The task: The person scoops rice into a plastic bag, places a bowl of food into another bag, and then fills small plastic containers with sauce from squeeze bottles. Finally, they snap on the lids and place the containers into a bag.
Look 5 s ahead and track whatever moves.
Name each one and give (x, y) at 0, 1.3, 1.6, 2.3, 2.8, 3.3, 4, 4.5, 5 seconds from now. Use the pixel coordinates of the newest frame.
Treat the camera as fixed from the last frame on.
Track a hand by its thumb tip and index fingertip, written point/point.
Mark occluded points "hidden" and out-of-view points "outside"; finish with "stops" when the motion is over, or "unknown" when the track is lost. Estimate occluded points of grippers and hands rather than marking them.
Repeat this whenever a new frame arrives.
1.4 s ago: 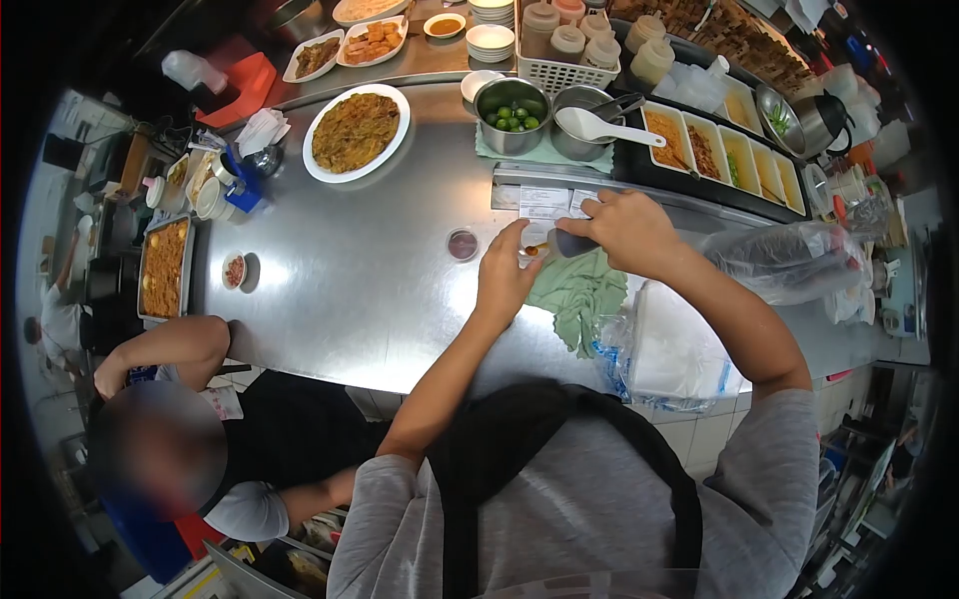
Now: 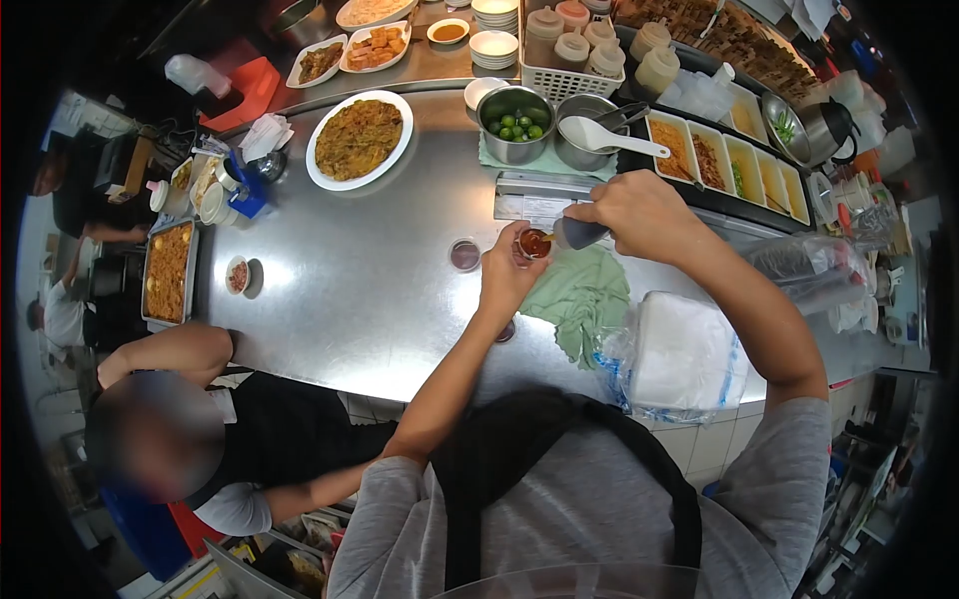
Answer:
dark sauce squeeze bottle: (583, 229) (455, 5) outside stops
small plastic cup of dark sauce: (533, 243) (393, 162) (394, 169) (350, 328) (448, 378) (484, 358) (481, 350) (487, 350) (455, 296)
small plastic cup of dark sauce: (505, 329) hidden hidden (464, 267) stops
small clear plastic lid: hidden hidden hidden hidden hidden (494, 332) (487, 334) (484, 331) (454, 273)
left hand: (550, 260)/(527, 226) (432, 188)/(417, 168) (435, 192)/(415, 170) (387, 318)/(364, 299) (473, 368)/(444, 342) (506, 365)/(479, 324) (484, 341)/(480, 330) (496, 344)/(487, 319) (451, 284)/(429, 264)
right hand: (622, 236)/(584, 213) outside outside (469, 311)/(458, 274) (520, 315)/(508, 317) (493, 343)/(495, 326) (493, 340)/(496, 327) (494, 333)/(501, 324) (469, 279)/(473, 271)

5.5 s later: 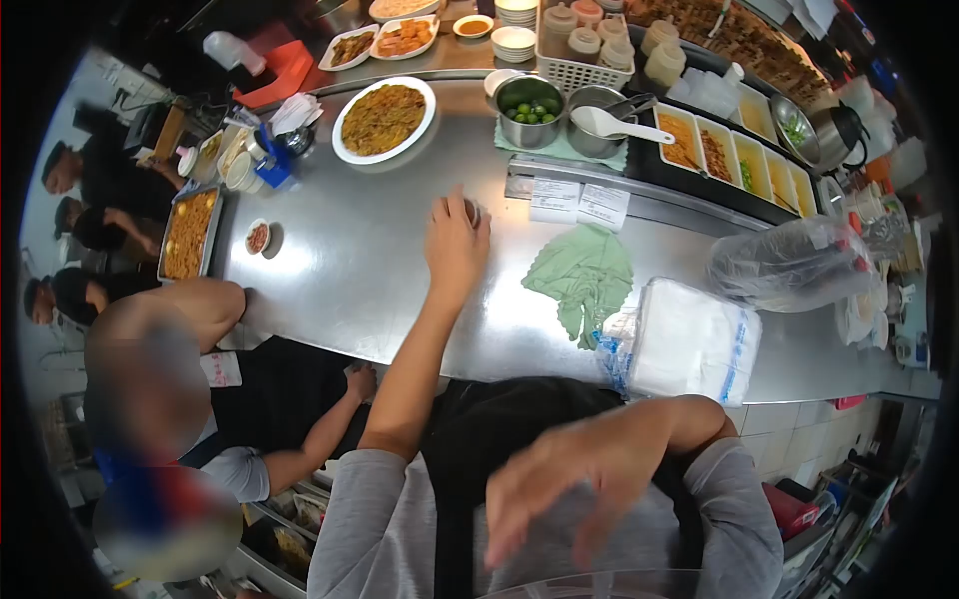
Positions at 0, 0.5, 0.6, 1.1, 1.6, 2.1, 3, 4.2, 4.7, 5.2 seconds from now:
small clear plastic lid: (470, 211) hidden hidden hidden hidden hidden (585, 149) hidden hidden hidden
empty clear plastic sauce cups: hidden hidden hidden hidden hidden hidden (659, 246) (838, 351) (816, 343) (832, 402)
left hand: (485, 228)/(459, 194) (495, 223)/(481, 197) (491, 218)/(479, 201) (491, 208)/(478, 193) (482, 200)/(469, 186) (500, 200)/(471, 171) outside/(687, 585) (838, 362)/(836, 358) (815, 353)/(812, 353) (836, 401)/(827, 398)
right hand: (585, 569)/(507, 565) outside outside (665, 586)/(598, 568) (722, 76)/(737, 78) (728, 81)/(738, 78) (690, 257)/(672, 236) (849, 386)/(851, 376) (908, 198)/(907, 187) (885, 163)/(891, 157)

